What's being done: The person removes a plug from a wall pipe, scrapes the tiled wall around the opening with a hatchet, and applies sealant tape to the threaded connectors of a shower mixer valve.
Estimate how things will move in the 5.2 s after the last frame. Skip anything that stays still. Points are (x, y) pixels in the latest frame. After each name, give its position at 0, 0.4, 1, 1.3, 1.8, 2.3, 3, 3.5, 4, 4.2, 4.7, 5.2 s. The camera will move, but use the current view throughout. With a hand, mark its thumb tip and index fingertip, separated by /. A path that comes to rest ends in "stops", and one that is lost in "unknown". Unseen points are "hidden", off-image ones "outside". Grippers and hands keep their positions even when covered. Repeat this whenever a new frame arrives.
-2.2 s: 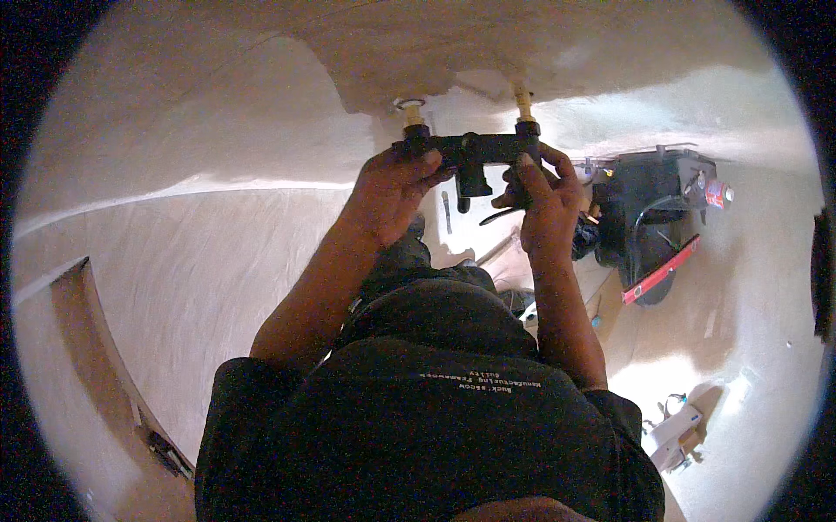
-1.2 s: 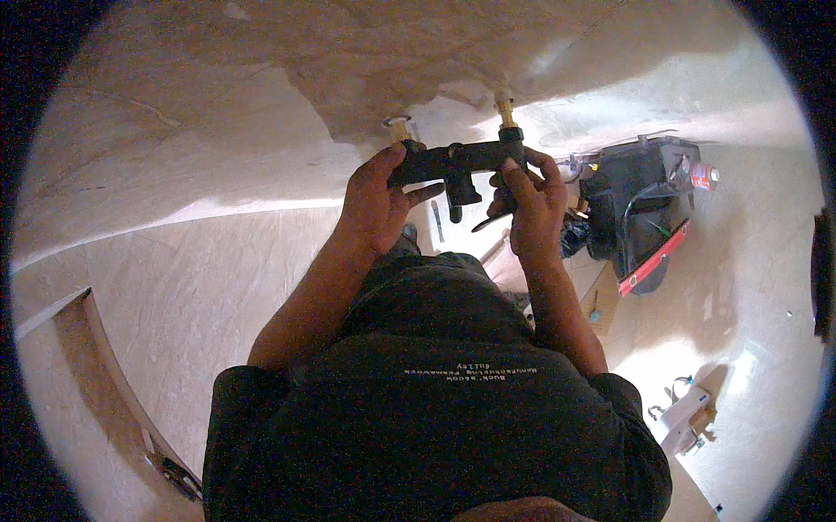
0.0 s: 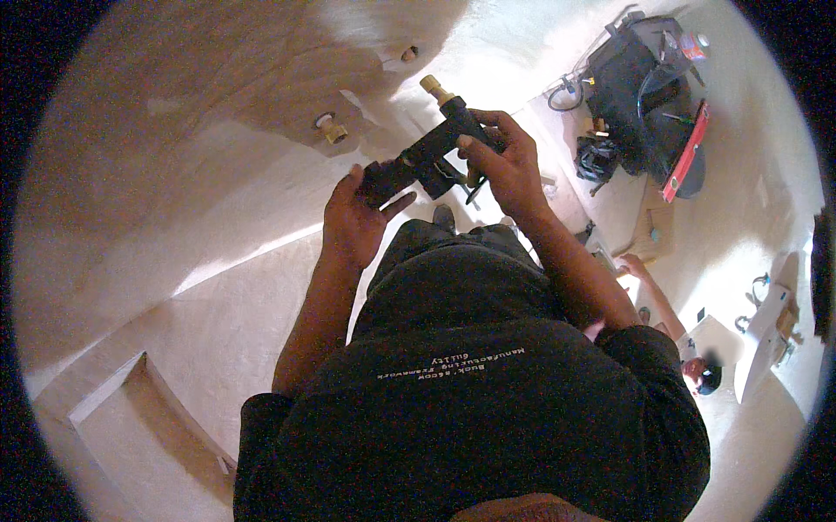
black shower mixer valve: (426, 155) (521, 191) (562, 245) (580, 246) (546, 194) (529, 165) stops
wooden-handled hatchet: (549, 184) (549, 184) (549, 184) (549, 184) (549, 184) (549, 184) (527, 186) (493, 239) (498, 160) (492, 95) outside outside
left hand: (358, 168)/(380, 167) (388, 84)/(412, 90) (381, 53)/(387, 51) (464, 214)/(466, 208) (436, 279)/(430, 279) (441, 224)/(437, 218) (434, 215)/(432, 211) (426, 184)/(424, 180) (366, 68)/(362, 66) (379, 70)/(368, 70) (376, 78)/(369, 70) (381, 79)/(373, 73)
right hand: (462, 141)/(467, 120) (541, 188)/(551, 175) (574, 241)/(584, 230) (596, 261)/(593, 261) (558, 212)/(557, 215) (542, 172)/(542, 175) (533, 196)/(545, 204) (523, 187)/(527, 179) (494, 160)/(499, 146) (487, 142)/(493, 121) (440, 102)/(441, 81) (441, 97)/(444, 76)

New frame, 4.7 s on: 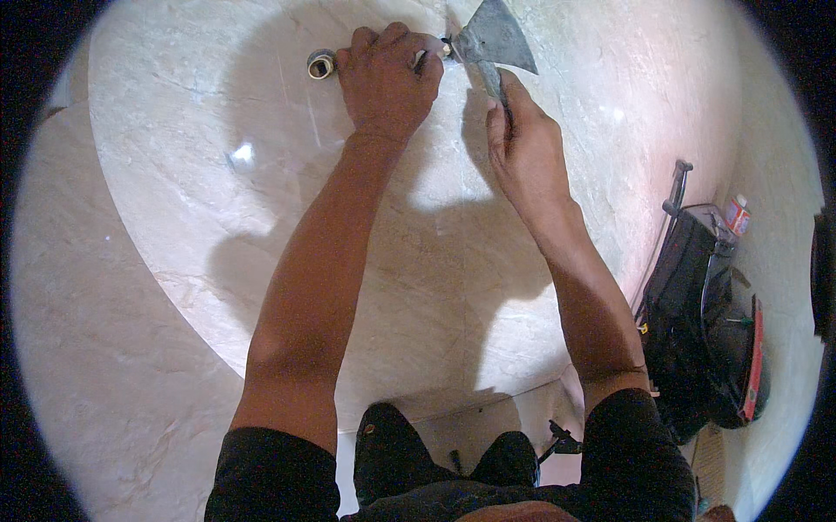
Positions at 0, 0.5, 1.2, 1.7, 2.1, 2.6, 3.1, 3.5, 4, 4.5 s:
wooden-handled hatchet: (490, 63) (496, 61) (497, 62) (504, 62) (501, 59) (532, 51) (504, 59) (502, 59) (568, 199) (591, 473)
small beige pipe plug: (445, 48) (445, 48) (445, 48) (445, 48) (445, 48) (445, 48) (445, 48) (445, 48) (428, 44) (410, 41)
left hand: (431, 57)/(427, 46) (435, 61)/(430, 49) (429, 64)/(424, 39) (429, 64)/(421, 40) (428, 61)/(423, 33) (430, 61)/(422, 34) (427, 55)/(419, 32) (424, 55)/(417, 34) (403, 57)/(381, 55) (397, 40)/(405, 33)
right hand: (495, 106)/(502, 77) (498, 107)/(506, 78) (501, 106)/(507, 73) (500, 106)/(509, 77) (499, 103)/(505, 71) (509, 97)/(519, 64) (511, 97)/(518, 62) (504, 97)/(512, 64) (553, 237)/(563, 210) (572, 482)/(568, 483)

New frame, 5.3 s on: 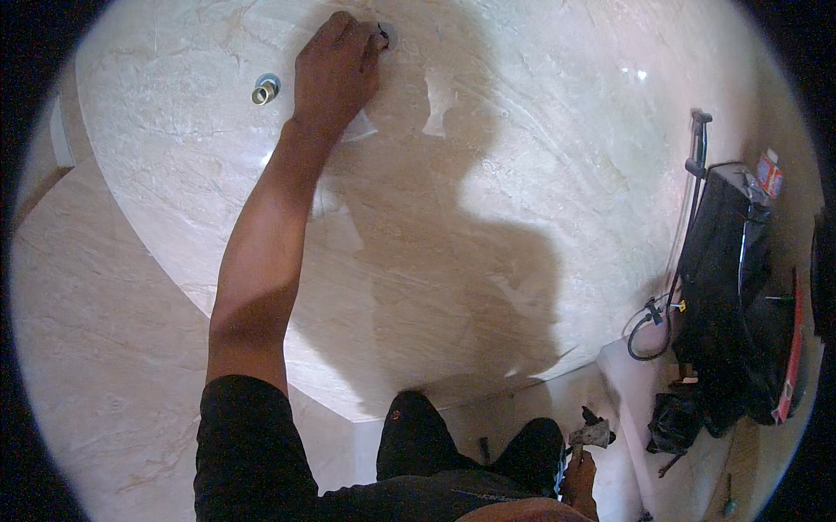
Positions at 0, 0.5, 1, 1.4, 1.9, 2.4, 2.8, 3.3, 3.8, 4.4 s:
wooden-handled hatchet: (584, 442) (582, 441) (576, 441) (581, 443) (570, 478) (571, 510) (562, 485) outside (565, 521) (567, 514)
small beige pipe plug: (380, 40) (380, 38) (379, 37) (417, 152) (645, 374) (640, 477) (451, 357) (336, 286) (324, 312) (359, 288)
left hand: (378, 44)/(373, 40) (370, 46)/(378, 34) (363, 31)/(369, 21) (410, 157)/(400, 167) (631, 386)/(662, 363) (637, 480)/(644, 465) (453, 354)/(464, 356) (328, 278)/(337, 253) (323, 306)/(329, 289) (353, 270)/(356, 268)
right hand: (574, 452)/(574, 455) (573, 451)/(572, 453) (568, 450)/(568, 453) (567, 455)/(569, 457) (552, 501)/(563, 492) outside/(563, 516) (548, 502)/(556, 498) outside outside outside

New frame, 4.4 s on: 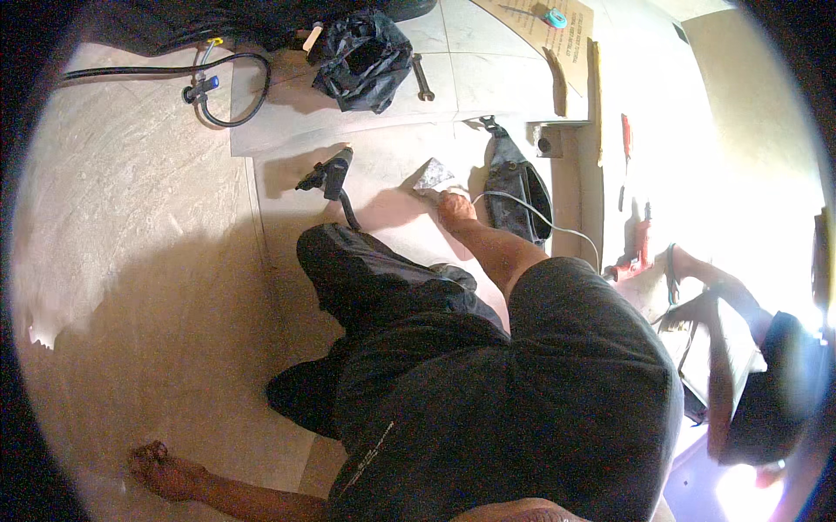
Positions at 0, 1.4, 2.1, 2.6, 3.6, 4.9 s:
wooden-handled hatchet: (432, 188) (437, 194) (437, 194) (437, 194) (437, 194) (453, 166)
left hand: (137, 458)/(135, 450) (103, 419)/(90, 409) (97, 407)/(88, 402) (103, 416)/(91, 398) (116, 413)/(101, 406) (311, 283)/(305, 287)
right hand: (441, 204)/(442, 201) (560, 196)/(568, 193) (575, 255)/(577, 258) (607, 200)/(620, 198) (616, 195)/(622, 198) (456, 194)/(464, 191)

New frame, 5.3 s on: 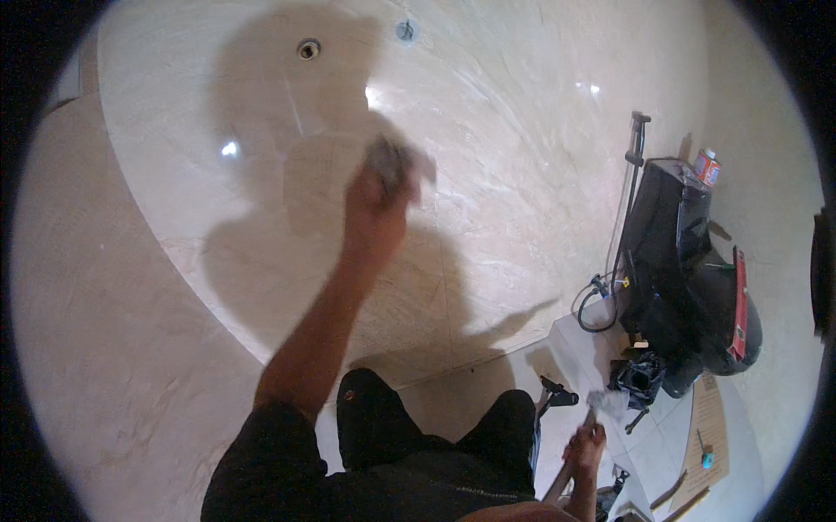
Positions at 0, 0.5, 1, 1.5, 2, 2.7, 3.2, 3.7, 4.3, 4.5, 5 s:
wooden-handled hatchet: (596, 414) (555, 302) (542, 262) (466, 20) (576, 34) (544, 88) (475, 22) (580, 78) (532, 73) (525, 49) (467, 40)
steel chisel: (389, 162) (395, 1) (409, 12) (421, 20) (418, 16) (416, 8) (436, 19) outside (425, 14) (431, 21) (417, 29)
left hand: (419, 175)/(419, 171) (408, 5)/(409, 8) (411, 22)/(409, 22) (442, 29)/(433, 18) (424, 32)/(421, 17) (429, 21)/(423, 9) (444, 33)/(438, 15) (414, 1)/outside (418, 31)/(427, 22) (421, 37)/(428, 25) (418, 41)/(416, 30)
right hand: (578, 427)/(582, 426) (539, 332)/(545, 321) (533, 293)/(533, 273) (489, 65)/(497, 39) (579, 70)/(556, 60) (549, 121)/(529, 119) (490, 64)/(497, 50) (570, 107)/(555, 96) (530, 108)/(518, 109) (513, 88)/(504, 83) (472, 81)/(481, 68)

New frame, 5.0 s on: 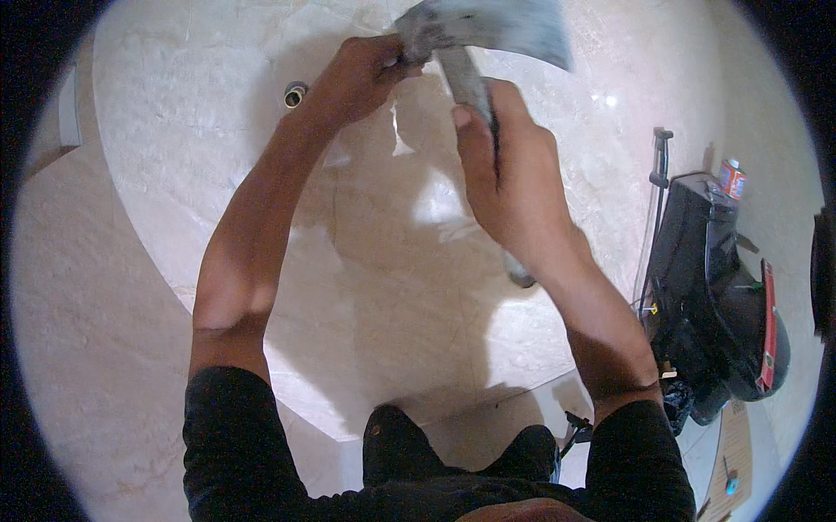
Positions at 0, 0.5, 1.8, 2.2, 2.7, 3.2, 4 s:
wooden-handled hatchet: (462, 63) (552, 86) (535, 69) (479, 63) (629, 268) (579, 468) (529, 439)
steel chisel: (402, 55) (406, 45) (417, 44) (425, 49) (495, 326) (476, 398) (459, 454)
left hand: (410, 67)/(408, 54) (416, 60)/(408, 46) (436, 58)/(423, 46) (446, 61)/(438, 43) (502, 345)/(495, 325) (478, 456)/(477, 458) (407, 109)/(384, 90)
right hand: (471, 117)/(480, 98) (544, 133)/(525, 123) (519, 121)/(510, 104) (484, 108)/(493, 90) (601, 294)/(600, 292) (572, 470)/(577, 475) (520, 458)/(533, 456)

